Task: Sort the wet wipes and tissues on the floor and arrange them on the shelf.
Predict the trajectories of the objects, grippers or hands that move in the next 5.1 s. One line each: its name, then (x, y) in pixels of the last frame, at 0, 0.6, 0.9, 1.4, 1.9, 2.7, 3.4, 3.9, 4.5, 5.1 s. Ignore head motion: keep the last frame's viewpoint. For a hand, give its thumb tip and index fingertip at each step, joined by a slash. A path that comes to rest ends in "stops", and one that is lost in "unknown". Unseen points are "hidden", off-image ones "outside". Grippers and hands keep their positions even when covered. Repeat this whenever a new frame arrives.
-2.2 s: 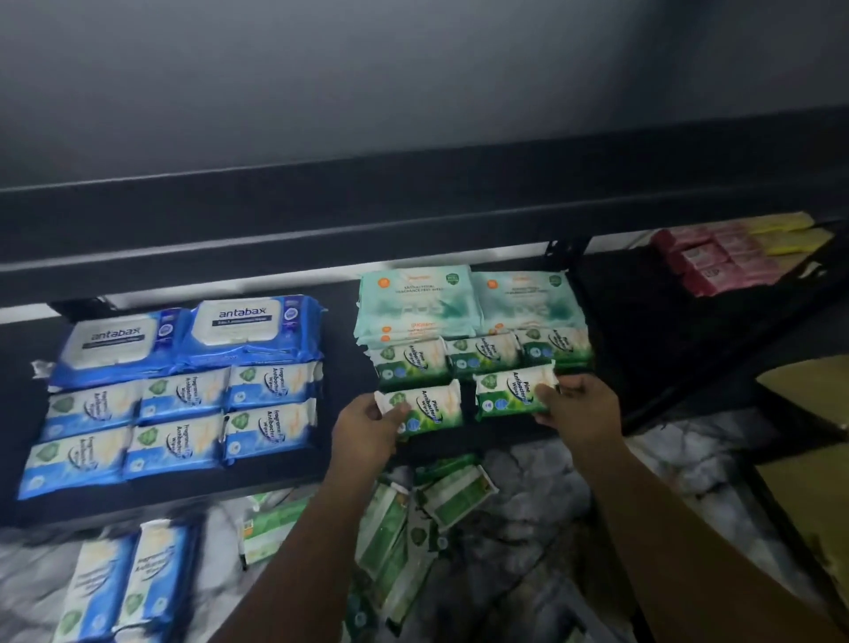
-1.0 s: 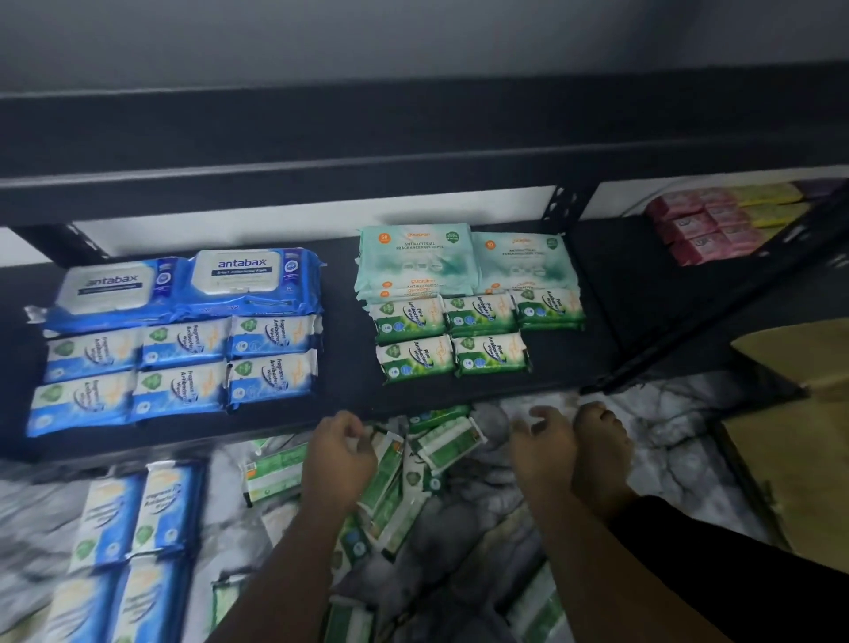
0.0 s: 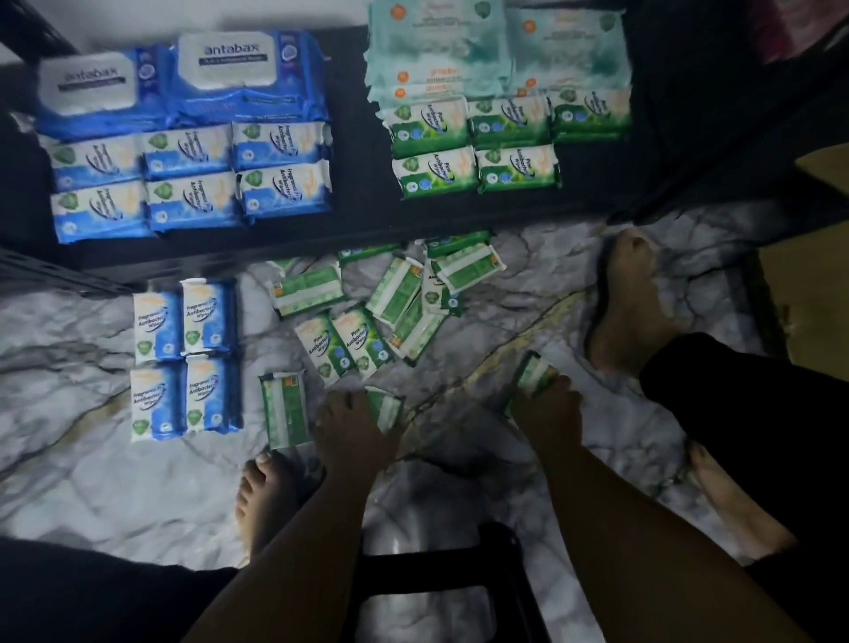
small green wipes pack: (381, 414) (407, 397) (408, 384) (414, 371) (443, 307) (518, 160) stops
small green wipes pack: (531, 386) (492, 387) (493, 365) (503, 371) (563, 305) (601, 163) (594, 161) (602, 163) stops
left hand: (407, 423)/(361, 408) (419, 405)/(409, 399) (394, 370)/(404, 371) (418, 375)/(424, 358) (433, 293)/(398, 252) (533, 144)/(503, 122) (478, 141)/(463, 135) (339, 332)/(335, 317) (327, 338)/(310, 354) (335, 333)/(305, 348)
right hand: (518, 388)/(556, 384) (492, 386)/(492, 374) (507, 368)/(486, 354) (507, 388)/(495, 374) (556, 311)/(612, 273) (613, 153)/(641, 156) (611, 156)/(648, 143) (490, 307)/(502, 297) (427, 307)/(441, 314) (423, 301)/(445, 316)

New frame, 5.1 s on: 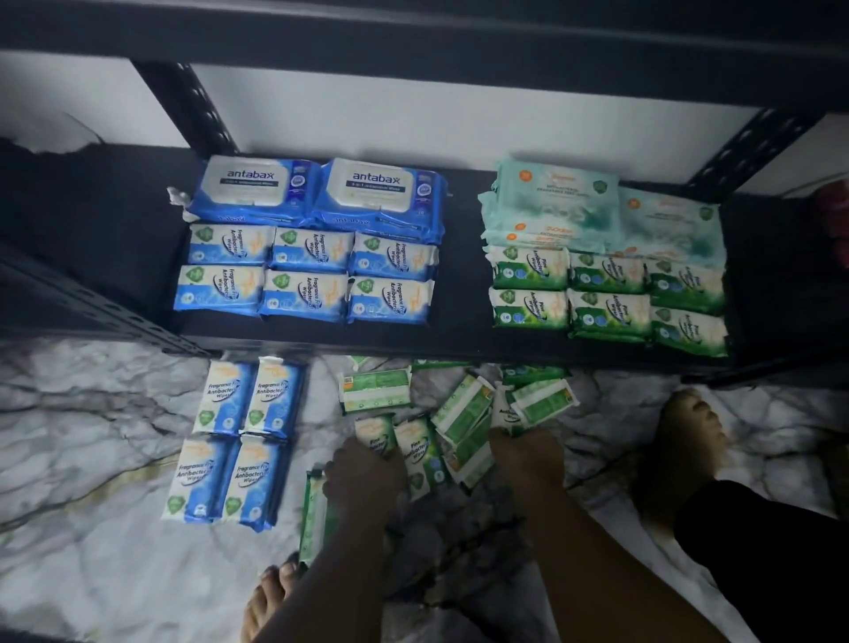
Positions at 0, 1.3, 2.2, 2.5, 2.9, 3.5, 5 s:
small green wipes pack: (377, 439) (536, 467) (537, 305) stops
small green wipes pack: (505, 414) (640, 481) (668, 329) (698, 311) (704, 329) (688, 323) (691, 324)
left hand: (398, 443)/(361, 452) (519, 513)/(525, 447) (525, 296)/(502, 278) (523, 298)/(498, 282) (522, 298)/(497, 278) (519, 301)/(497, 280) (430, 388)/(395, 357)
right hand: (493, 428)/(510, 448) (638, 483)/(622, 479) (657, 328)/(705, 333) (689, 310)/(731, 320) (697, 325)/(735, 336) (690, 318)/(731, 325) (498, 405)/(511, 363)

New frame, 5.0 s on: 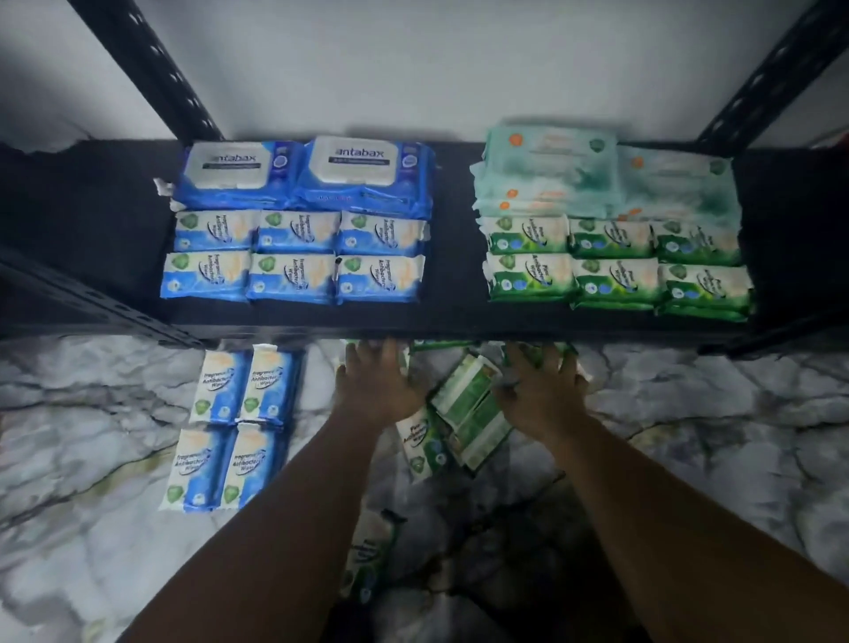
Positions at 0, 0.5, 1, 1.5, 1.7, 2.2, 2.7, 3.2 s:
small green wipes pack: hidden (395, 360) (381, 357) (406, 375) (430, 403) (445, 419) (445, 400) (449, 409)
small green wipes pack: (440, 346) (440, 346) (440, 346) (469, 385) (491, 427) (493, 442) (503, 422) (569, 422)
small green wipes pack: (371, 361) (372, 384) (373, 408) (373, 432) (390, 461) (434, 477) stops
small green wipes pack: (463, 388) (463, 388) (460, 418) (501, 497) stops
small green wipes pack: (422, 443) (422, 443) (422, 443) (435, 498) (439, 545) (439, 553) stops
small green wipes pack: (480, 431) (480, 431) (478, 460) (492, 483) (514, 531) (536, 561) stops
small green wipes pack: (537, 354) (541, 353) (543, 374) (562, 407) (581, 442) (590, 465) stops
small green wipes pack: (573, 371) (573, 371) (565, 406) (596, 439) (618, 478) (614, 499) stops
left hand: (425, 366)/(390, 337) (416, 363)/(382, 332) (422, 403)/(404, 359) (452, 430)/(444, 392) (468, 462)/(465, 435) (435, 443)/(428, 402) (451, 420)/(435, 393) (436, 413)/(460, 411)
right hand: (498, 382)/(512, 337) (457, 365)/(474, 335) (469, 397)/(481, 363) (506, 451)/(525, 410) (527, 491)/(547, 445) (506, 459)/(536, 416) (496, 432)/(527, 407) (572, 405)/(601, 377)

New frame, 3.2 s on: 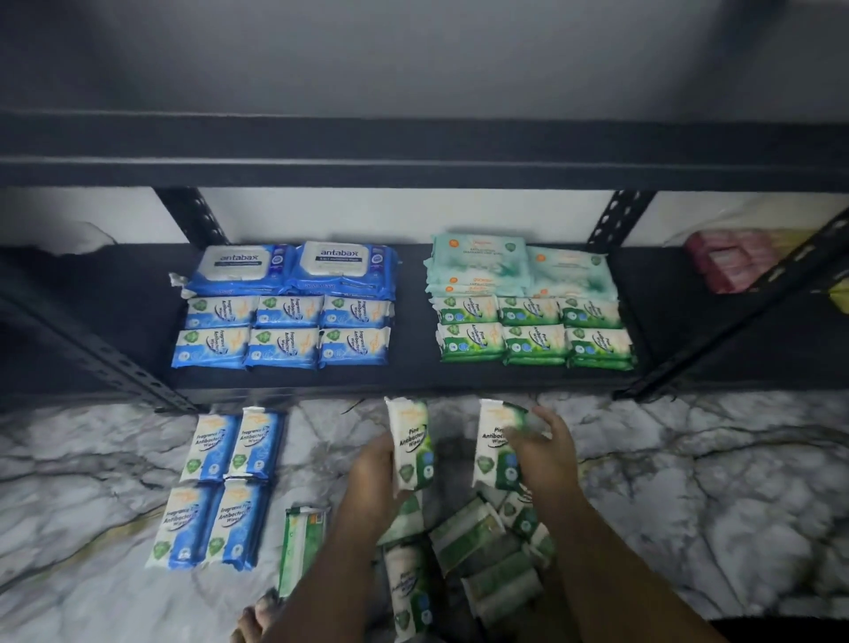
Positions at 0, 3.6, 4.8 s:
small green wipes pack: (411, 444) (438, 422) (438, 422)
small green wipes pack: (500, 444) (475, 426) (475, 426)
small green wipes pack: (402, 520) (396, 496) (447, 522)
small green wipes pack: (466, 534) (474, 506) (537, 528)
left hand: (400, 445)/(419, 442) (408, 522)/(388, 496) (440, 494)/(433, 472)
right hand: (503, 433)/(522, 410) (454, 507)/(476, 495) (534, 543)/(562, 490)

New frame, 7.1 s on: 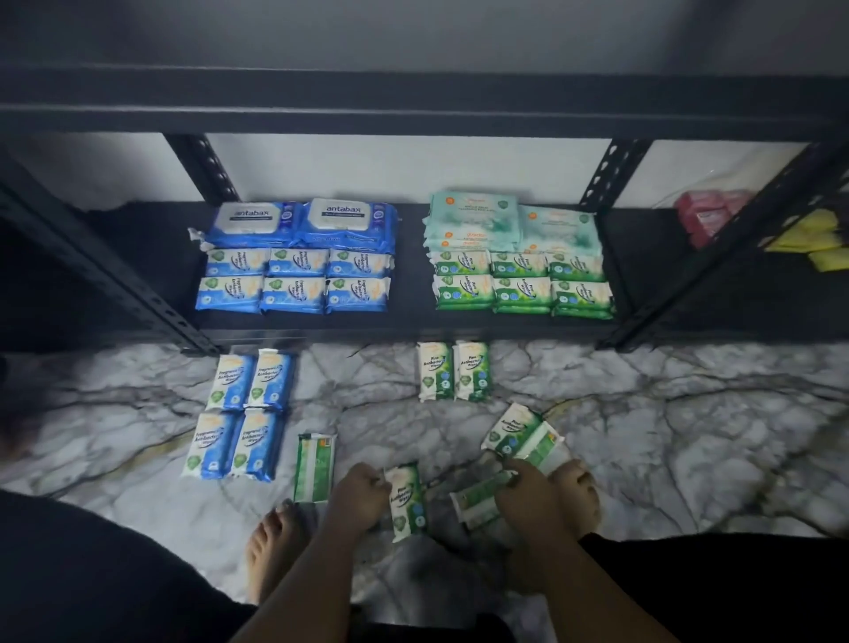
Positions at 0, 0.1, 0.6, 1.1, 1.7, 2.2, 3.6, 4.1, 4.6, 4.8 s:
small green wipes pack: (406, 501) (406, 501) (406, 500) (405, 487) (412, 451) (423, 451) (432, 434) stops
small green wipes pack: (483, 499) (483, 499) (473, 503) (471, 502) (487, 459) (498, 456) (483, 439) (475, 433) stops
left hand: (392, 484)/(382, 484) (397, 497)/(384, 496) (403, 485)/(381, 500) (424, 492)/(388, 473) (436, 466)/(406, 444) (426, 453)/(415, 417) (435, 440)/(428, 402) (441, 438)/(427, 404) (437, 429)/(424, 408) (404, 438)/(393, 426)
right hand: (502, 489)/(499, 471) (502, 504)/(495, 482) (476, 530)/(480, 481) (484, 534)/(484, 496) (479, 454)/(484, 454) (495, 472)/(495, 452) (489, 438)/(486, 411) (482, 438)/(486, 403) (470, 436)/(482, 408) (478, 441)/(485, 425)

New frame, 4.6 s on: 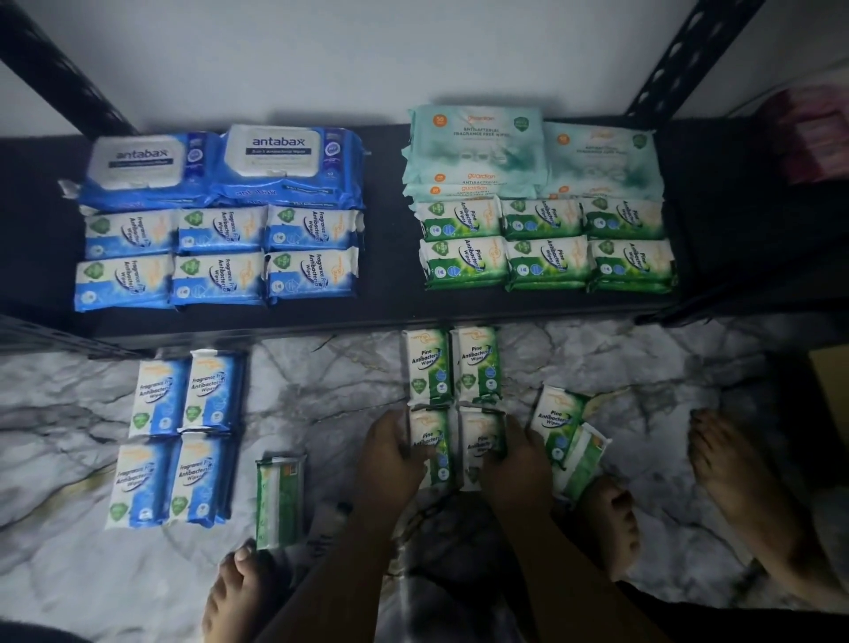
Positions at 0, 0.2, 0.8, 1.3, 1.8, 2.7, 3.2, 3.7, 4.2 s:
small green wipes pack: (325, 533) (329, 532) (342, 529) (420, 450) (429, 441) (425, 511) (432, 476) (434, 453) (435, 449)
small green wipes pack: (557, 419) (557, 419) (557, 419) (556, 418) (551, 409) (522, 518) (508, 502) (484, 454) (485, 450)
left hand: (432, 452)/(415, 423) (389, 471)/(375, 452) (360, 572)/(325, 541) (438, 468)/(403, 431) (443, 459)/(417, 425) (432, 524)/(422, 467) (441, 496)/(429, 435) (444, 472)/(430, 415) (442, 467)/(428, 410)
right hand: (476, 459)/(491, 418) (486, 471)/(495, 445) (476, 523)/(481, 515) (532, 443)/(564, 435) (512, 417)/(552, 421) (523, 558)/(541, 475) (517, 534)/(520, 465) (490, 478)/(498, 423) (494, 468)/(501, 414)

